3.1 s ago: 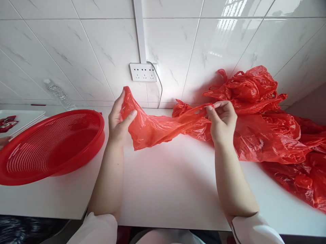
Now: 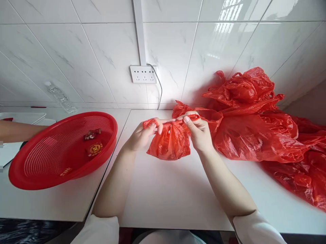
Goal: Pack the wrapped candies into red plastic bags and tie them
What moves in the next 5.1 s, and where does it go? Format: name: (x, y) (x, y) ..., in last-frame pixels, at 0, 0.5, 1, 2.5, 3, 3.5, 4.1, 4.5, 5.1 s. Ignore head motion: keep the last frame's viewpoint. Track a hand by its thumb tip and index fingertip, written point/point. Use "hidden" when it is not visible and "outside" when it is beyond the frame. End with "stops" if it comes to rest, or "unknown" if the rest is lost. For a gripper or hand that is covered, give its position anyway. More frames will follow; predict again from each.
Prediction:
red plastic bag: (169, 142) (168, 138) (163, 150) hidden hidden hidden hidden hidden hidden
red plastic bag: (210, 122) (210, 122) (210, 122) (210, 122) (199, 122) (190, 125) (154, 152) (161, 142) (162, 142)
left hand: (157, 121)/(160, 135) (143, 117)/(147, 127) (157, 147)/(156, 142) unknown
right hand: (185, 118)/(179, 121) (192, 112)/(187, 120) (159, 147)/(161, 139) (229, 103)/(220, 102) (204, 119)/(201, 118) (194, 115)/(191, 113) (155, 162)/(164, 164) (182, 146)/(184, 149) (169, 149)/(171, 152)

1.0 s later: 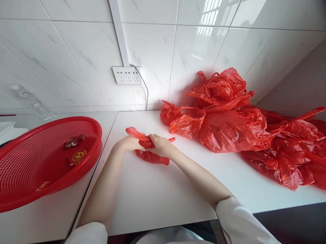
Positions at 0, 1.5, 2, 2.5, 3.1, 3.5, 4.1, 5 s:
red plastic bag: (186, 124) (186, 124) (182, 122) (165, 126) (141, 155) (147, 144) (149, 144) (146, 151)
right hand: (147, 149)/(149, 141) (209, 102)/(202, 102) (189, 119)/(187, 118) (177, 115)/(175, 114) (143, 165)/(152, 166) (170, 146)/(172, 148) (158, 150)/(160, 152) (162, 161)/(151, 145)

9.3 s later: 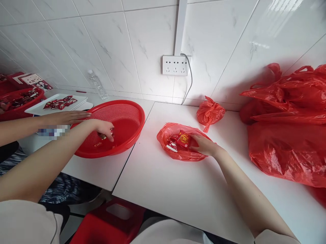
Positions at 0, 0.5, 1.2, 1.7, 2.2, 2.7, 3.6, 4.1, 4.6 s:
red plastic bag: (181, 142) (182, 143) (181, 142) (182, 142) (185, 142) (189, 141) (211, 133) (216, 141) (208, 135)
handful of wrapped candies: (105, 135) (99, 142) (114, 141) (115, 138) (130, 113) (189, 138) hidden hidden hidden
left hand: (114, 140)/(112, 136) (99, 149)/(100, 144) (114, 149)/(114, 139) (115, 146)/(118, 143) (143, 121)/(138, 113) (190, 131)/(190, 125) (194, 98)/(190, 80) (222, 126)/(225, 120) (213, 111)/(216, 123)

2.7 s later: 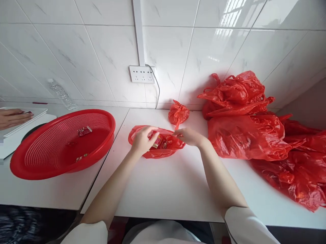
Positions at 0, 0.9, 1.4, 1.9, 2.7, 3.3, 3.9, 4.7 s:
red plastic bag: (159, 144) (167, 134) (167, 139) (165, 135) (165, 138) (166, 139) (170, 135) (169, 141)
left hand: (157, 135)/(157, 129) (146, 106)/(144, 92) (173, 127)/(176, 122) (166, 115)/(172, 124) (167, 116)/(172, 126) (163, 115)/(171, 107) (151, 118)/(153, 124) (170, 146)/(171, 133)
right hand: (178, 138)/(173, 137) (201, 100)/(199, 101) (167, 117)/(160, 118) (167, 118)/(167, 117) (182, 110)/(172, 112) (161, 118)/(160, 122) (182, 118)/(184, 124) (168, 145)/(171, 134)

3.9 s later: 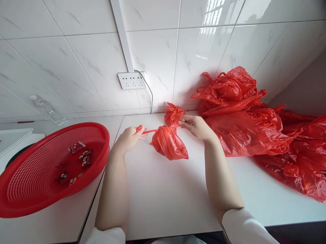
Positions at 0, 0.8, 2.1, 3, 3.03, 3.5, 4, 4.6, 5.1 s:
red plastic bag: (169, 142) (169, 147) outside hidden hidden hidden hidden hidden hidden
red plastic bag: (174, 115) (174, 115) (174, 115) (168, 118) (166, 120) (163, 152) (157, 148) (158, 154) (162, 149)
left hand: (147, 127)/(150, 132) (170, 153)/(170, 138) (160, 149)/(159, 141) (158, 149)/(158, 142) (157, 148)/(157, 140) (164, 146)/(163, 140) (149, 140)/(153, 137) (149, 153)/(153, 141) (154, 147)/(162, 131)
right hand: (179, 123)/(182, 129) (169, 152)/(169, 139) (293, 112)/(285, 113) (173, 120)/(172, 122) (172, 122)/(172, 125) (167, 143)/(165, 142) (177, 140)/(177, 135) (164, 145)/(163, 145) (171, 136)/(175, 140)

